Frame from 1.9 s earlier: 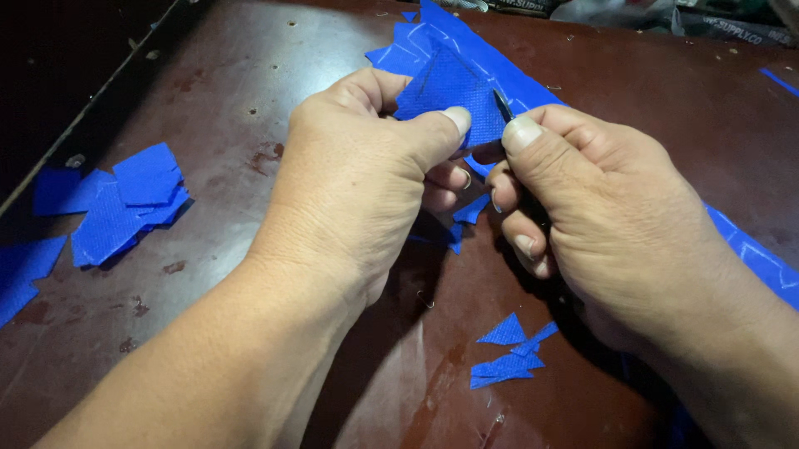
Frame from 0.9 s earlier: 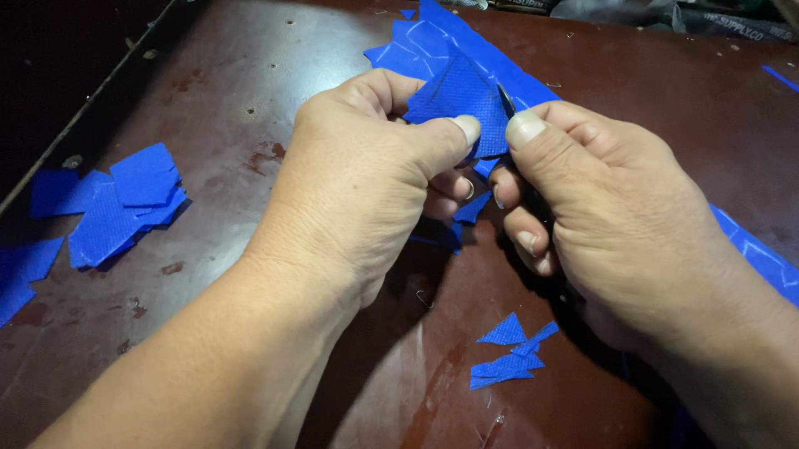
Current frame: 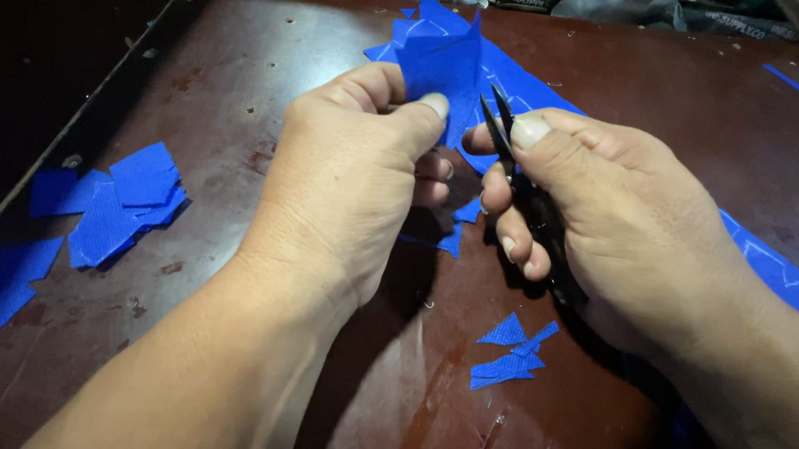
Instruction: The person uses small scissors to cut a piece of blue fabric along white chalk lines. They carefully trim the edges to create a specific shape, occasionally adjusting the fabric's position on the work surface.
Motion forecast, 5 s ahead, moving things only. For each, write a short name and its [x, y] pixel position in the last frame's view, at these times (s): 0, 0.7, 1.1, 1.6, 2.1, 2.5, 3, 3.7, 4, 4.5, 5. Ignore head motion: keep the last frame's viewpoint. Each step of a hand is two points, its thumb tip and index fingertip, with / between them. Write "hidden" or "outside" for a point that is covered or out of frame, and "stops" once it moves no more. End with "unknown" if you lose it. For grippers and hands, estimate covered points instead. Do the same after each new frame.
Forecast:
small blue fabric piece: [443, 72] [454, 78] [455, 77] [460, 79] [452, 71] [447, 84] [449, 92] [455, 90] [455, 90] [428, 71] [421, 72]
small black scissors: [534, 200] [525, 201] [524, 203] [523, 203] [528, 205] [521, 202] [516, 208] [516, 208] [516, 210] [524, 204] [528, 205]
left hand: [446, 107]/[453, 114] [435, 90]/[443, 100] [436, 82]/[444, 103] [439, 88]/[442, 108] [432, 85]/[432, 96] [422, 82]/[428, 72] [424, 75]/[410, 65] [430, 80]/[420, 68] [431, 82]/[425, 69] [404, 74]/[401, 58] [429, 68]/[421, 78]
right hand: [517, 117]/[470, 145] [500, 125]/[462, 160] [491, 122]/[459, 166] [490, 125]/[461, 167] [492, 125]/[463, 167] [492, 125]/[455, 166] [480, 133]/[445, 178] [479, 136]/[446, 183] [475, 139]/[447, 186] [492, 126]/[456, 174] [502, 122]/[460, 164]

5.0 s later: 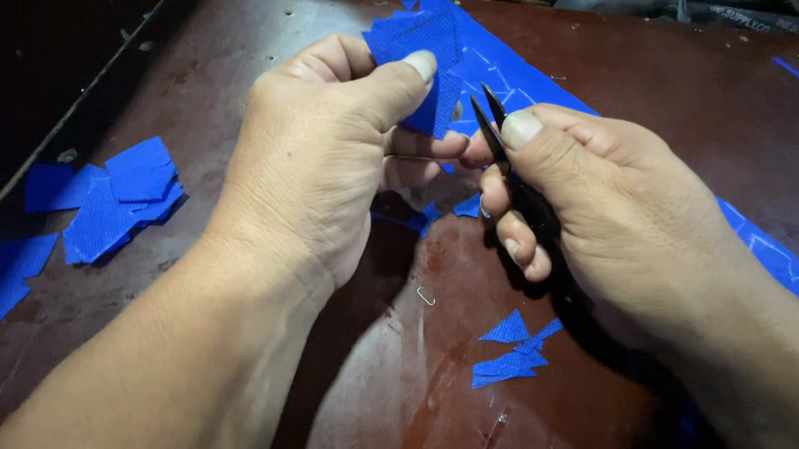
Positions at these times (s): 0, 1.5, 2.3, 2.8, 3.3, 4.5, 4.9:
small blue fabric piece: [422, 62] [477, 119] [483, 122] [482, 122] [482, 123] [483, 125] [489, 132]
left hand: [430, 57]/[421, 68] [461, 102]/[437, 112] [466, 101]/[438, 114] [466, 105]/[449, 108] [468, 104]/[450, 113] [461, 93]/[440, 126] [474, 99]/[451, 136]
right hand: [506, 114]/[461, 158] [510, 107]/[492, 183] [515, 108]/[497, 176] [510, 113]/[501, 169] [512, 112]/[508, 173] [510, 109]/[511, 172] [514, 104]/[492, 176]

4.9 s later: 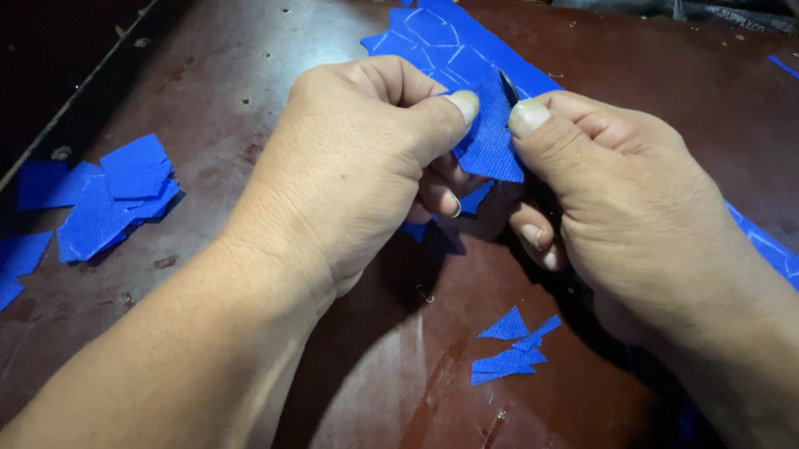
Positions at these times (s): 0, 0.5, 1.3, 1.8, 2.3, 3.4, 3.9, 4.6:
small blue fabric piece: [488, 127] [487, 126] [489, 138] [471, 144] [460, 90] [453, 88] [454, 85] [468, 100]
small black scissors: [541, 185] [541, 184] [557, 173] [569, 169] [571, 165] [529, 187] stops
left hand: [473, 95]/[450, 131] [477, 96]/[451, 127] [471, 99]/[450, 125] [460, 131]/[484, 84] [449, 83]/[432, 97] [434, 68]/[427, 92] [437, 66]/[425, 93] [455, 80]/[441, 101]
right hand: [514, 100]/[491, 173] [512, 107]/[516, 165] [549, 86]/[515, 144] [504, 139]/[524, 121] [582, 86]/[512, 107] [505, 112]/[468, 151] [500, 117]/[468, 151] [504, 118]/[505, 165]

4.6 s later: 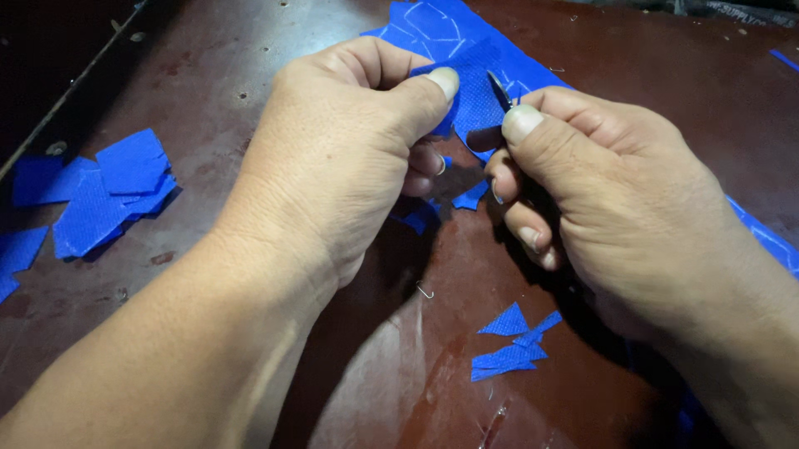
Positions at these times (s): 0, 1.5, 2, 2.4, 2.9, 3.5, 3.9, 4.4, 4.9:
small blue fabric piece: [467, 92] [484, 115] [472, 106] [425, 79] [450, 81] [473, 120] [452, 98] [401, 67] [427, 72]
small black scissors: [534, 182] [538, 181] [548, 177] [551, 167] [529, 179] [535, 175] [549, 167] [545, 159] [549, 160]
left hand: [454, 71]/[440, 93] [471, 95]/[457, 116] [457, 84]/[445, 108] [410, 60]/[402, 79] [434, 70]/[424, 92] [462, 94]/[455, 110] [442, 90]/[444, 85] [410, 83]/[416, 59] [442, 77]/[422, 64]
right hand: [504, 110]/[505, 158] [508, 106]/[504, 155] [523, 101]/[514, 145] [554, 83]/[491, 112] [516, 99]/[483, 176] [518, 98]/[492, 170] [540, 78]/[494, 120] [521, 105]/[499, 112] [529, 108]/[505, 108]

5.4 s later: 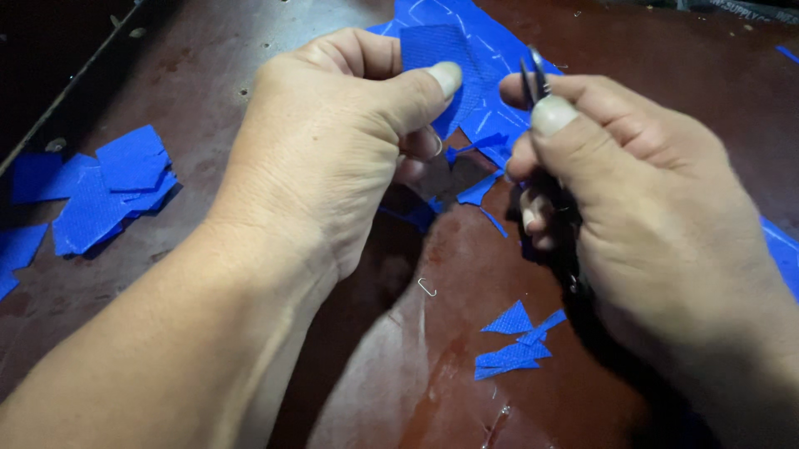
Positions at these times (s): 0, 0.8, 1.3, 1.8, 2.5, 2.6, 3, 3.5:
small blue fabric piece: [442, 70] [462, 88] [463, 90] [462, 88] [474, 104] [479, 107] [481, 110] [485, 116]
small black scissors: [556, 168] [542, 189] stops
left hand: [456, 70]/[430, 83] [466, 73]/[435, 95] [468, 77]/[442, 93] [464, 67]/[438, 97] [470, 77]/[441, 113] [476, 80]/[439, 115] [479, 81]/[446, 117] [482, 84]/[446, 129]
right hand: [540, 103]/[498, 96] [514, 117]/[490, 170] [513, 114]/[486, 161] [511, 114]/[488, 159] [512, 116]/[506, 173] [513, 117]/[510, 170] [513, 115]/[515, 167] [516, 113]/[518, 169]

